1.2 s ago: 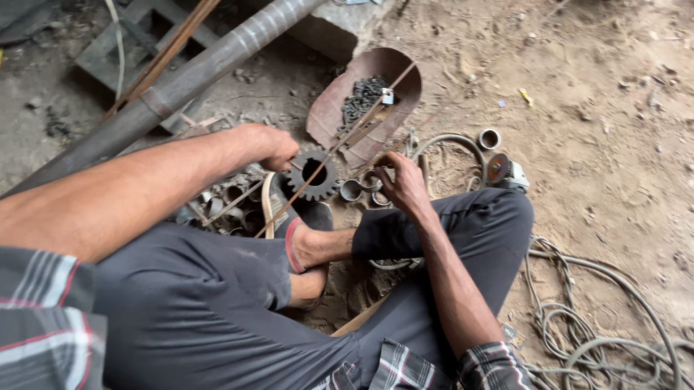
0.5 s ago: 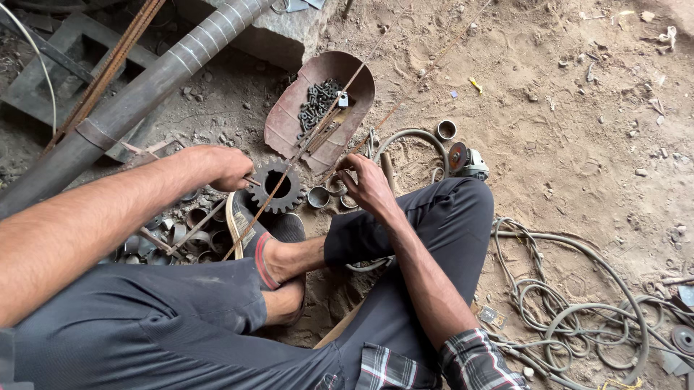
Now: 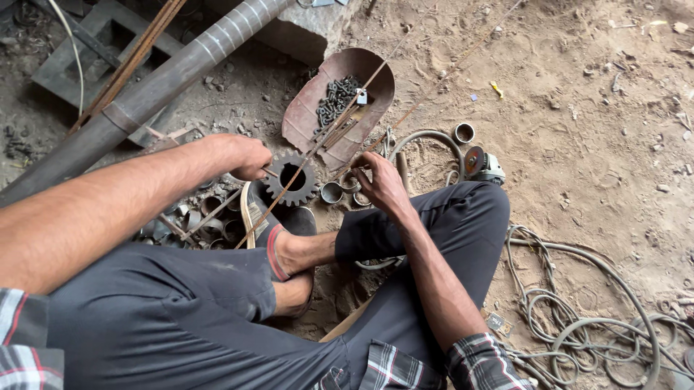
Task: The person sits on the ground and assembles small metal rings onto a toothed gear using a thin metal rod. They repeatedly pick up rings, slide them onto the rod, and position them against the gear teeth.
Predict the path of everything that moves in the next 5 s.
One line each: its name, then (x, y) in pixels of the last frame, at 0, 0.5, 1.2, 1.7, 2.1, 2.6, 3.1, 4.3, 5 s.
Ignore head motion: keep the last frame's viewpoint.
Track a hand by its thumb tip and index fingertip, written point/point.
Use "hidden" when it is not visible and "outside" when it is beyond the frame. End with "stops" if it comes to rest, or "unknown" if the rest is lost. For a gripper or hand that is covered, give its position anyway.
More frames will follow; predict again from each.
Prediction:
short thin metal rod: (270, 172) (271, 171) (269, 171) (270, 171) (271, 170) (283, 130) (269, 228) (294, 183) (288, 185)
left hand: (260, 176)/(254, 173) (261, 179)/(251, 172) (259, 179)/(252, 171) (259, 179)/(251, 169) (261, 181)/(251, 172) (262, 132)/(254, 133) (257, 238)/(255, 227) (293, 195)/(277, 185) (281, 197)/(273, 188)
right hand: (353, 171)/(357, 166) (351, 170)/(355, 167) (350, 171)/(354, 168) (350, 172)/(353, 168) (351, 172)/(354, 169) (353, 173)/(355, 171) (353, 172)/(355, 170) (347, 184)/(346, 179) (345, 183)/(346, 178)

